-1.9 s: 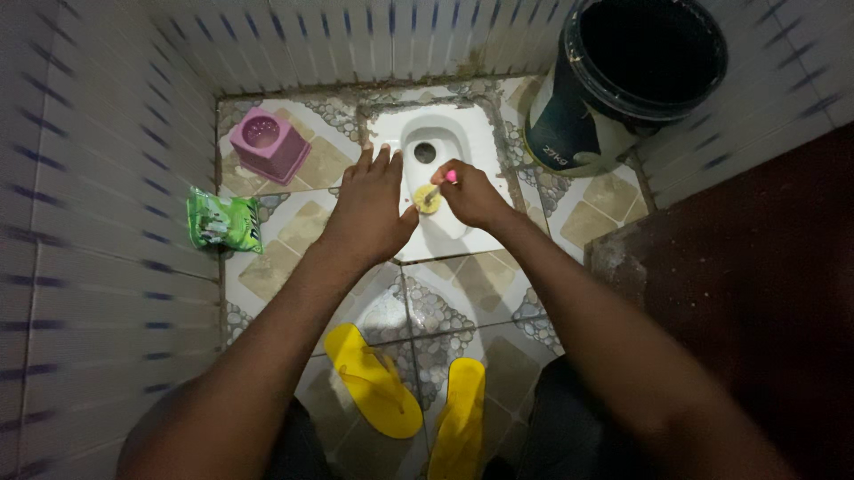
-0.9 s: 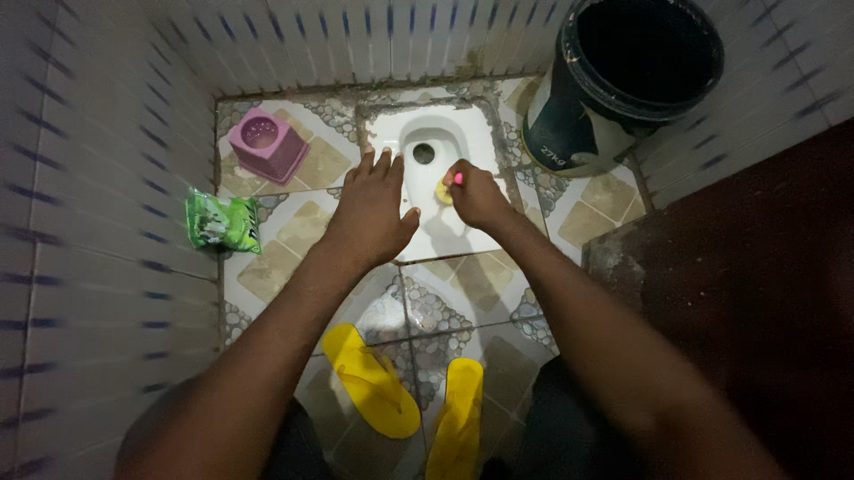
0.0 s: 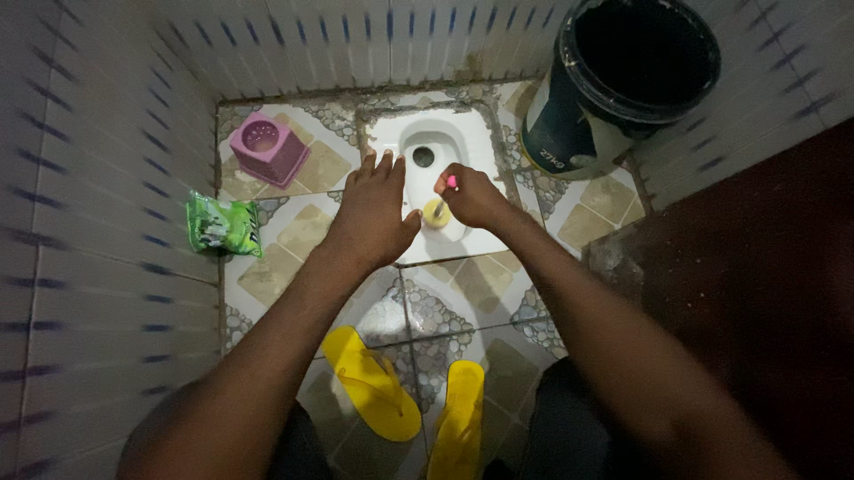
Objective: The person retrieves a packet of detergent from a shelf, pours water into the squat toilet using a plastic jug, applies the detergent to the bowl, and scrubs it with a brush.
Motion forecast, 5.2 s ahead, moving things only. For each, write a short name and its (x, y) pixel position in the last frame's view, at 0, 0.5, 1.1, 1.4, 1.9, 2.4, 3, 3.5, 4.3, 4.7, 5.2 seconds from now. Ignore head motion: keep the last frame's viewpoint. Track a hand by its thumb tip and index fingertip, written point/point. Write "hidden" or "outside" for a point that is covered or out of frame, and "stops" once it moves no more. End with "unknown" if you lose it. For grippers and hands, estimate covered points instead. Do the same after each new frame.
right hand: (445, 190)/(445, 188) (446, 197)/(447, 197) (436, 190)/(439, 190) (424, 199)/(436, 201) (433, 202)/(439, 202) (436, 206)/(439, 203) (437, 198)/(443, 197) (427, 193)/(443, 207) (430, 195)/(446, 207) (435, 186)/(450, 204) (429, 191)/(446, 208)

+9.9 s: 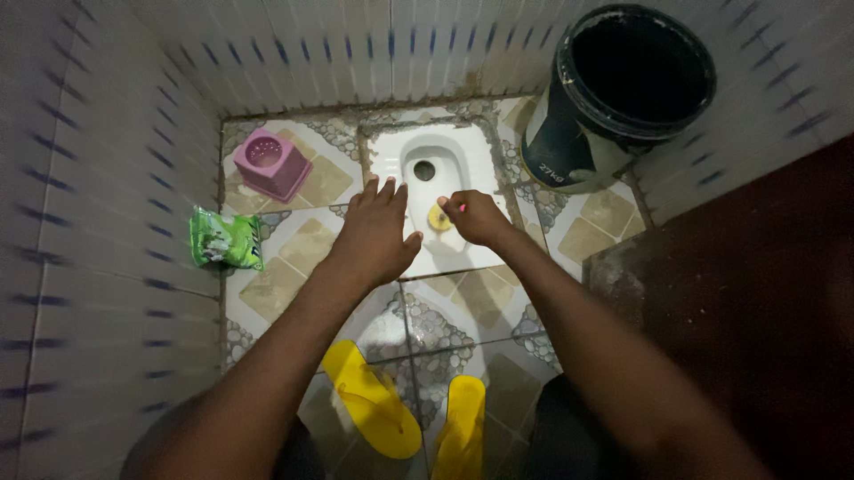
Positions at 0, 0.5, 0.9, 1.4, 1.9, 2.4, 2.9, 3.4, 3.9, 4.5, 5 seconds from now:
toilet brush with yellow head and pink handle tip: (446, 215) (446, 216) (443, 210) (441, 225) (437, 227) (444, 219) (442, 217) (440, 218) (443, 222) (445, 221) (436, 230)
right hand: (437, 199)/(451, 216) (435, 208)/(453, 225) (433, 216)/(443, 225) (430, 209)/(448, 225) (427, 208)/(443, 227) (433, 205)/(448, 224) (431, 200)/(449, 219) (433, 198)/(439, 217) (432, 203)/(442, 221) (427, 214)/(449, 229) (420, 219)/(440, 233)

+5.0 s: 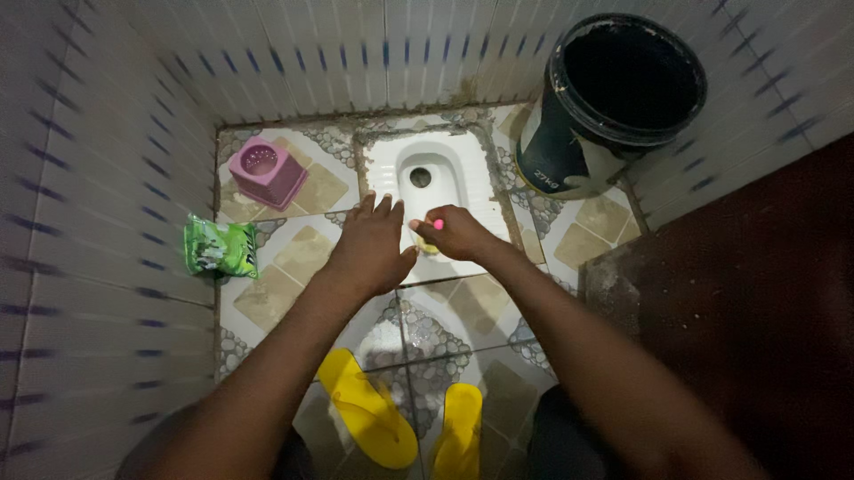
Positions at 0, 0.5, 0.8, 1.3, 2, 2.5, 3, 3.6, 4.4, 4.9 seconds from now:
toilet brush with yellow head and pink handle tip: (431, 237) (428, 228) (437, 227) (431, 222) (431, 223) (442, 225) (447, 221) (431, 230) (441, 222) (444, 222)
right hand: (415, 226)/(435, 241) (426, 224)/(435, 234) (433, 225)/(437, 232) (437, 216)/(436, 225) (438, 217)/(438, 226) (445, 220)/(447, 227) (442, 220)/(446, 226) (435, 218)/(437, 227) (446, 218)/(445, 225) (445, 218)/(446, 227)

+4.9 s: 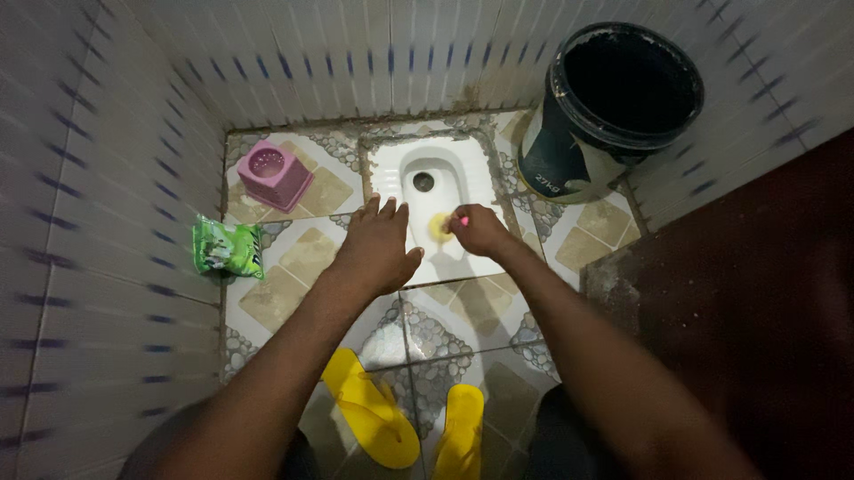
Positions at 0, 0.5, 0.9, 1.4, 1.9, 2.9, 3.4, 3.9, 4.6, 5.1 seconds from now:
right hand: (449, 222)/(451, 231) (444, 226)/(449, 228) (457, 221)/(465, 228) (478, 220)/(484, 221) (475, 220)/(484, 212) (441, 196)/(451, 210) (426, 211)/(441, 224) (425, 206)/(434, 225) stops

